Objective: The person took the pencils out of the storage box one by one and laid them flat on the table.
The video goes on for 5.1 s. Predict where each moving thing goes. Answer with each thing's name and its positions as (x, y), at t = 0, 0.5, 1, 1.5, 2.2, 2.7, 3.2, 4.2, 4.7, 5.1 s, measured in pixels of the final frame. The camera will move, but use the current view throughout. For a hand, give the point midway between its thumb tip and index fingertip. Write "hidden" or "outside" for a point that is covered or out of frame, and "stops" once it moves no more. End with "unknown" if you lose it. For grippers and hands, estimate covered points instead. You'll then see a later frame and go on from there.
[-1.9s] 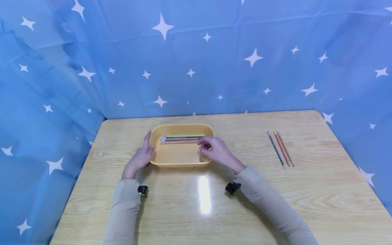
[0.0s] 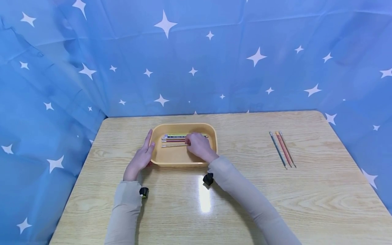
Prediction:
light tan pencil: (182, 145) (182, 146) (182, 139) (188, 134) (198, 132) (218, 134) (237, 140) (271, 148) stops
right hand: (192, 145) (192, 146) (191, 142) (197, 138) (208, 136) (227, 138) (246, 144) (279, 150) stops

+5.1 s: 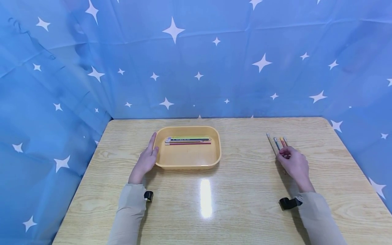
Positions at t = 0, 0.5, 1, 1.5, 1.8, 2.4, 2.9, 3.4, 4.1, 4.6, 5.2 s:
right hand: (285, 154) (279, 153) (263, 152) (243, 151) (229, 151) (208, 149) (198, 150) (194, 145) (194, 149) stops

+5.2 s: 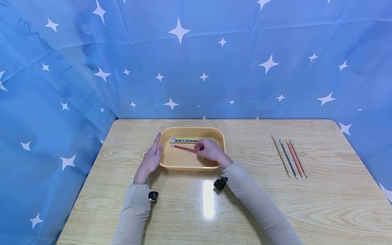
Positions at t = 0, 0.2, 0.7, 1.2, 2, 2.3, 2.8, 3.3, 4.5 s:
dark red pencil: (192, 150) (192, 150) (191, 149) (193, 146) (205, 149) (213, 152) (229, 158) (243, 156) (275, 157)
right hand: (200, 152) (200, 152) (198, 152) (200, 149) (212, 151) (220, 154) (234, 158) (249, 157) (282, 159)

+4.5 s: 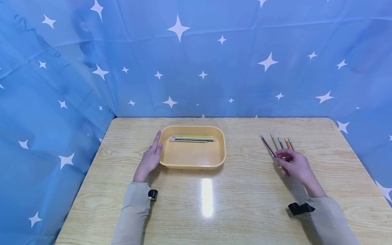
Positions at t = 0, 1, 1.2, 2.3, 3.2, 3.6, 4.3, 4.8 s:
right hand: (281, 157) (283, 156) (283, 156) (261, 153) (232, 143) (217, 141) (203, 143) (197, 142)

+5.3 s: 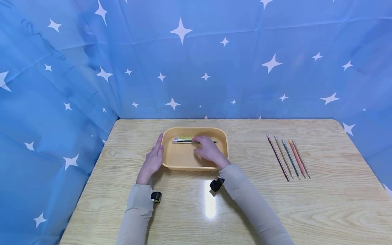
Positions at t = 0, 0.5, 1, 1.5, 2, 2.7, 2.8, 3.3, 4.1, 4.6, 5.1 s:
beige pencil with silver end: (191, 143) (191, 147) (192, 153) (192, 154) (194, 153) (192, 148) (193, 147) (208, 145) (241, 150) (265, 152) (295, 152)
right hand: (198, 145) (197, 149) (197, 155) (198, 155) (197, 152) (195, 148) (196, 147) (212, 144) (245, 148) (270, 151) (297, 150)

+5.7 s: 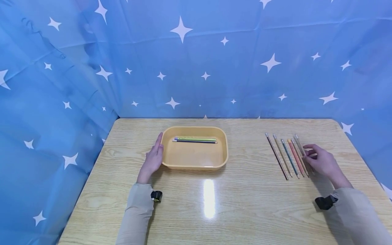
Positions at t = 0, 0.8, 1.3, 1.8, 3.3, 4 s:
right hand: (309, 152) (309, 149) (290, 145) (269, 143) (214, 141) (200, 143)

